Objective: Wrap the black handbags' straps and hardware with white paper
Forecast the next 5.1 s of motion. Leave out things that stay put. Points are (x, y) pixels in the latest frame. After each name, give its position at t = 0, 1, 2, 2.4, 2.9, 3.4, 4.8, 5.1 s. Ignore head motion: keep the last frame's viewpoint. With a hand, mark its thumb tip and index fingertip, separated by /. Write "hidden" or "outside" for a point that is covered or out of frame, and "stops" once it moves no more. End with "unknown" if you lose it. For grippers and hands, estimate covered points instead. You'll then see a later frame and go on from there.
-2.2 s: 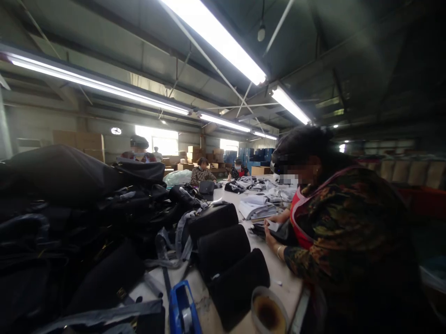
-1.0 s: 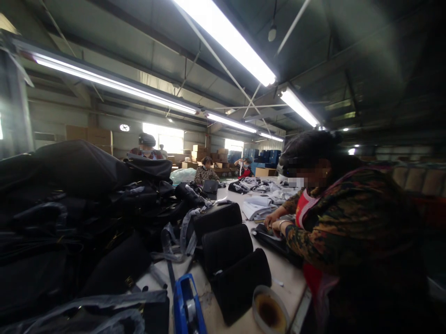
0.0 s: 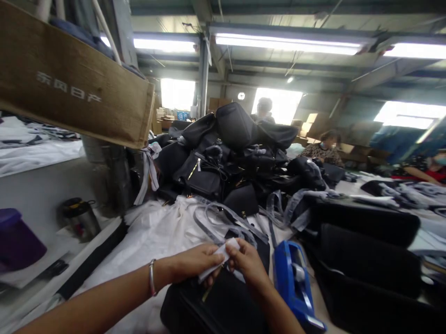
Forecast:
left hand: (229, 254)/(229, 263) (221, 261)/(223, 261) (226, 253)/(219, 262) (228, 259)/(223, 265) unknown
right hand: (228, 243)/(228, 247) (216, 253)/(224, 232) (216, 256)/(225, 231) (312, 280)/(309, 281) (304, 298)/(315, 314) (323, 303)/(323, 312) (249, 282)/(242, 286) (220, 261)/(215, 262)

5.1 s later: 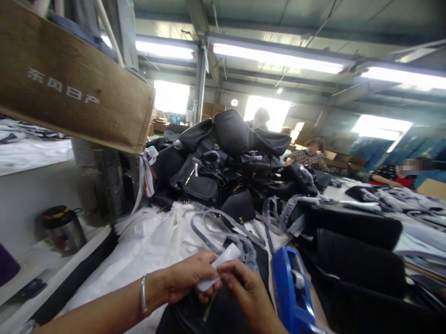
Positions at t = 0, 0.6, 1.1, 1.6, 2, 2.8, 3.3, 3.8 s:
white wrapping paper: (220, 264) (219, 264) (219, 262) (220, 265) (220, 270) (212, 254) (210, 259) (209, 261)
left hand: (219, 281)/(225, 271) (220, 278)/(226, 270) (218, 279)/(226, 270) (220, 279)/(225, 271) (222, 282)/(228, 272) (214, 246)/(219, 258) (214, 247)/(218, 260) (214, 254)/(214, 261)
right hand: (223, 275)/(218, 277) (228, 268)/(223, 271) (226, 274)/(221, 277) (222, 272)/(216, 277) (222, 272)/(236, 239) (221, 254)/(230, 227) (233, 254)/(231, 248) (212, 263)/(215, 270)

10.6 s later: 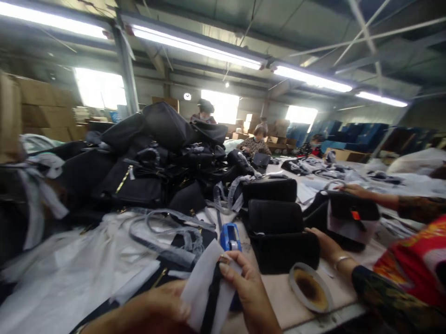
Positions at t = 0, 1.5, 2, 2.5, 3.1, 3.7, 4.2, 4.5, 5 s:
white wrapping paper: (208, 288) (210, 274) (213, 274) (212, 267) (207, 283) stops
black handbag strap with buckle: (213, 297) (207, 280) (209, 277) hidden hidden hidden hidden hidden hidden
right hand: (221, 266)/(221, 262) (217, 262)/(223, 246) (233, 265)/(224, 252) (215, 267)/(213, 264) (205, 285)/(207, 277) (203, 285)/(201, 275) (205, 275)/(207, 269) (205, 269)/(210, 270) (206, 258)/(215, 268)

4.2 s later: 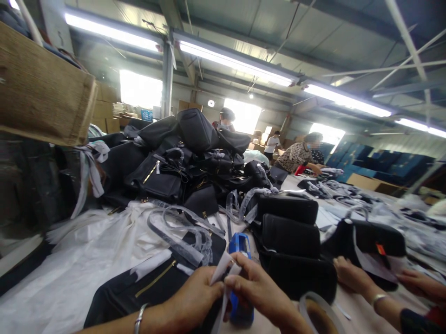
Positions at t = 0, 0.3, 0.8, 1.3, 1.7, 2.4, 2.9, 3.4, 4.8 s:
white wrapping paper: (224, 280) (224, 284) (222, 284) (232, 279) (230, 281) (231, 281) (236, 284) (224, 301) (222, 292)
left hand: (240, 277)/(243, 301) (237, 282)/(241, 295) (232, 287)/(233, 296) (235, 278)/(237, 298) (232, 286)/(232, 271) (223, 293)/(229, 286) (224, 306)/(234, 300) (235, 273)/(235, 282) (237, 276)/(232, 288)
right hand: (226, 277)/(226, 273) (225, 272)/(228, 274) (226, 262)/(232, 274) (234, 286)/(233, 270) (234, 276)/(237, 271) (243, 281)/(239, 268) (250, 280)/(240, 267) (245, 281)/(236, 272) (251, 282)/(252, 292)

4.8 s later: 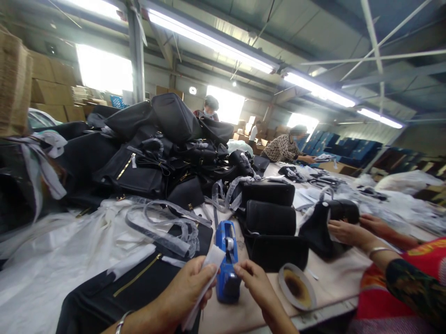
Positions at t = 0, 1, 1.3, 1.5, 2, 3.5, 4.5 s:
white wrapping paper: (206, 279) (204, 274) (209, 273) (209, 272) (217, 268) (206, 273) (203, 294)
left hand: (221, 262)/(216, 273) (218, 261)/(214, 273) (224, 266)/(219, 278) (224, 266)/(219, 278) (220, 277)/(220, 278) (215, 264)/(220, 277) (208, 267)/(216, 292)

